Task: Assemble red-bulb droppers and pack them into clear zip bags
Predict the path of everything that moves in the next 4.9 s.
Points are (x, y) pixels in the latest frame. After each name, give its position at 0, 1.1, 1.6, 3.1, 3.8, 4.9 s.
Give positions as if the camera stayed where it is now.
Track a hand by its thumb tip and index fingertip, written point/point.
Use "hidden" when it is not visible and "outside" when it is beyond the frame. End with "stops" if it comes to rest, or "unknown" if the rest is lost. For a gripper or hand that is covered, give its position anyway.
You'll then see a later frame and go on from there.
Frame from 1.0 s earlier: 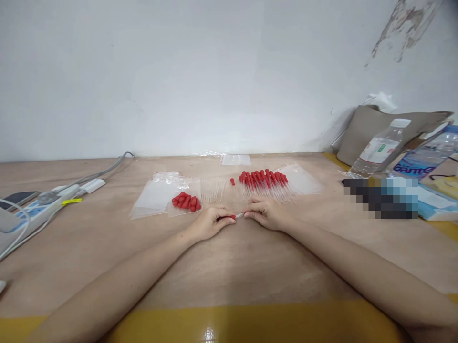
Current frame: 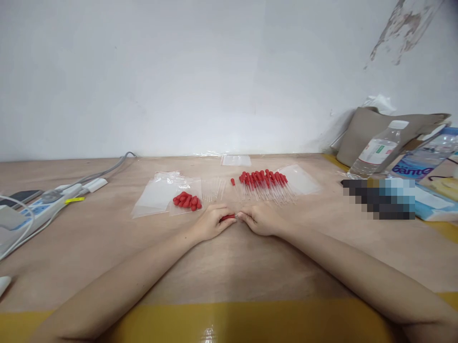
red rubber bulb: (228, 217) (236, 180) hidden (236, 181) stops
clear dropper tube: (238, 216) (238, 192) hidden (238, 193) stops
red rubber bulb: hidden hidden hidden (182, 191) (228, 206) (230, 212)
clear dropper tube: hidden hidden (220, 191) (254, 197) (242, 205) (240, 210)
left hand: (237, 219)/(235, 221) (229, 215)/(229, 212) (214, 198)/(211, 201) (188, 188)/(184, 190) (228, 207)/(232, 206) (232, 213)/(233, 217)
right hand: (240, 215)/(244, 222) (236, 184)/(242, 186) (225, 188)/(230, 184) (260, 200)/(254, 199) (251, 208)/(249, 208) (248, 212)/(246, 213)

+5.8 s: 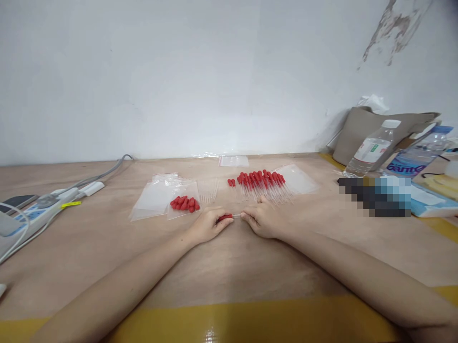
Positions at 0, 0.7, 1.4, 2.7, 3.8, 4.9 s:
red rubber bulb: (225, 217) (234, 181) hidden hidden hidden hidden
clear dropper tube: (238, 215) (238, 193) hidden hidden hidden hidden
red rubber bulb: hidden hidden hidden (190, 192) (223, 212) (226, 208)
clear dropper tube: hidden hidden (216, 193) (249, 198) (249, 202) (241, 209)
left hand: (233, 219)/(235, 220) (228, 216)/(230, 214) (216, 204)/(216, 200) (191, 195)/(186, 200) (228, 214)/(230, 214) (230, 211)/(232, 210)
right hand: (242, 214)/(247, 222) (239, 182)/(243, 189) (219, 187)/(224, 188) (253, 202)/(257, 203) (250, 205)/(248, 203) (246, 214)/(242, 212)

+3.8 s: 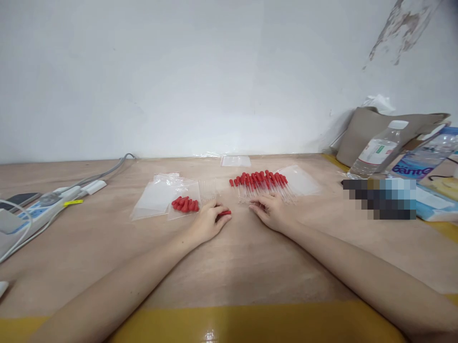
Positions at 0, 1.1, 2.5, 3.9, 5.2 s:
clear dropper tube: (251, 203) (243, 210) (238, 215) hidden hidden
red rubber bulb: hidden hidden hidden (186, 192) (224, 209)
clear dropper tube: hidden hidden hidden (217, 193) (254, 204)
left hand: (230, 215)/(232, 214) (232, 211)/(233, 210) (234, 218)/(237, 217) (197, 195)/(193, 193) (229, 210)/(225, 206)
right hand: (252, 206)/(250, 204) (248, 215)/(244, 213) (241, 215)/(244, 224) (220, 189)/(222, 187) (257, 207)/(255, 208)

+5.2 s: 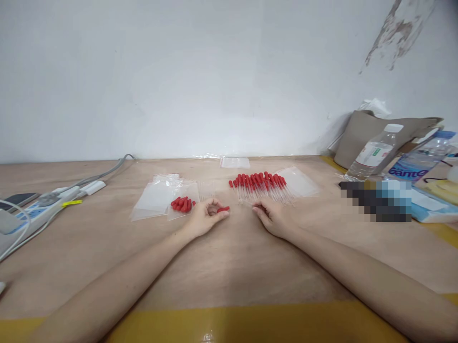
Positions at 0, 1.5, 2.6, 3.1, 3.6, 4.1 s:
red rubber bulb: (223, 210) (227, 220) (256, 177) hidden hidden hidden
clear dropper tube: (253, 205) (242, 219) (259, 190) hidden hidden hidden
left hand: (228, 211)/(224, 207) (234, 223)/(236, 222) (229, 220)/(233, 215) (220, 212)/(219, 210) (202, 206)/(199, 194) (203, 203)/(197, 201)
right hand: (256, 208)/(254, 210) (249, 219)/(249, 223) (253, 182)/(257, 190) (231, 187)/(235, 192) (213, 191)/(216, 189) (217, 195)/(217, 191)

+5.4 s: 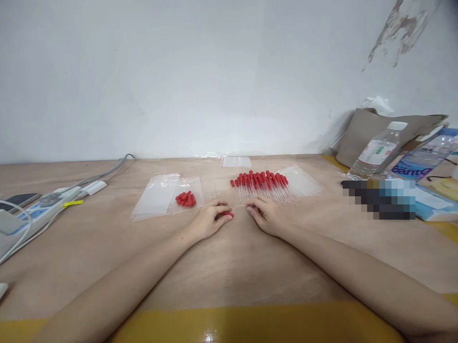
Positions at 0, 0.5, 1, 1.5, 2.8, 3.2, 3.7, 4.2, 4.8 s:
red rubber bulb: (228, 215) (229, 207) (229, 212) (228, 217) (260, 176) hidden hidden hidden hidden
clear dropper tube: (245, 206) (241, 207) (241, 212) (240, 215) (264, 189) hidden hidden hidden hidden
clear dropper tube: hidden hidden hidden hidden hidden hidden hidden (222, 196) (243, 193)
left hand: (231, 216)/(234, 211) (231, 209)/(232, 210) (233, 213)/(235, 215) (234, 218)/(235, 218) (197, 202)/(190, 199) (196, 206)/(189, 197) (199, 203)/(197, 194) (187, 202)/(185, 199) (179, 197)/(184, 189)
right hand: (250, 208)/(245, 207) (249, 210)/(243, 208) (247, 214)/(243, 214) (248, 216)/(245, 218) (255, 181)/(258, 185) (226, 187)/(228, 187) (223, 193)/(224, 191) (225, 195)/(226, 191) (248, 199)/(240, 193)

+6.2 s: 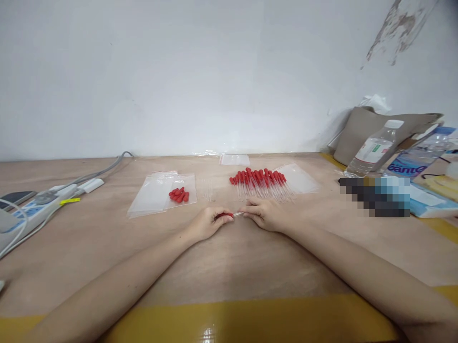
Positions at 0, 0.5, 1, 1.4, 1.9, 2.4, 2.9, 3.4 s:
red rubber bulb: (229, 215) (224, 212) (226, 217) (224, 213) (224, 212) (234, 180) hidden hidden
clear dropper tube: (240, 213) (239, 210) (238, 215) (237, 212) (237, 212) (240, 193) hidden hidden
left hand: (232, 218)/(234, 218) (231, 214)/(231, 213) (233, 220)/(235, 219) (232, 215)/(232, 212) (231, 215)/(233, 214) (197, 188)/(195, 183) (184, 188)/(182, 188) (181, 189)/(178, 191)
right hand: (246, 214)/(238, 212) (244, 210)/(243, 207) (242, 213)/(244, 218) (242, 213)/(240, 214) (241, 211)/(240, 221) (237, 186)/(239, 192) (229, 187)/(227, 187) (209, 190)/(212, 188)

